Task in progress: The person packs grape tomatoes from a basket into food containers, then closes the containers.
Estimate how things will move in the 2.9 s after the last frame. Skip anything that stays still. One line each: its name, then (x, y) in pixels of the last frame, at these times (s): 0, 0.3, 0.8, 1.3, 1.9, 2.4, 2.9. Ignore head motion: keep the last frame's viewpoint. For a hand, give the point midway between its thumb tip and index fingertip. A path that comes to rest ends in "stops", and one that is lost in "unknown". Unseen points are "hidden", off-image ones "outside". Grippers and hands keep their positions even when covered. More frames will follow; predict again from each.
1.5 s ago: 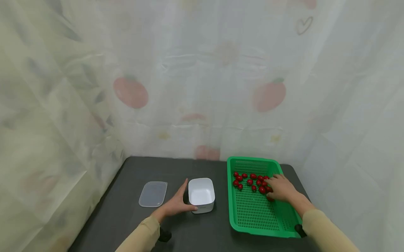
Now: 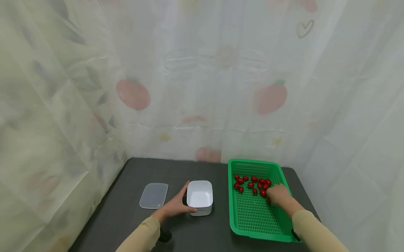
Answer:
red grape tomato: (269, 200) (269, 200) hidden hidden hidden (255, 190) (226, 177)
right hand: (269, 202) (268, 202) (267, 202) (264, 204) (269, 207) (252, 191) (222, 176)

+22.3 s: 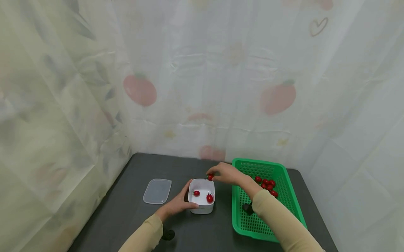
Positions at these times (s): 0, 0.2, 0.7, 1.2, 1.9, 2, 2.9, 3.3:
red grape tomato: (210, 177) (207, 179) (203, 183) (201, 189) (200, 193) (200, 193) (198, 199) (198, 199)
right hand: (205, 178) (202, 180) (198, 184) (196, 190) (196, 195) (196, 195) (196, 193) (201, 186)

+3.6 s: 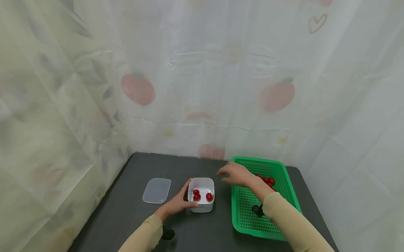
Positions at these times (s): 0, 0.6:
right hand: (216, 179) (248, 180)

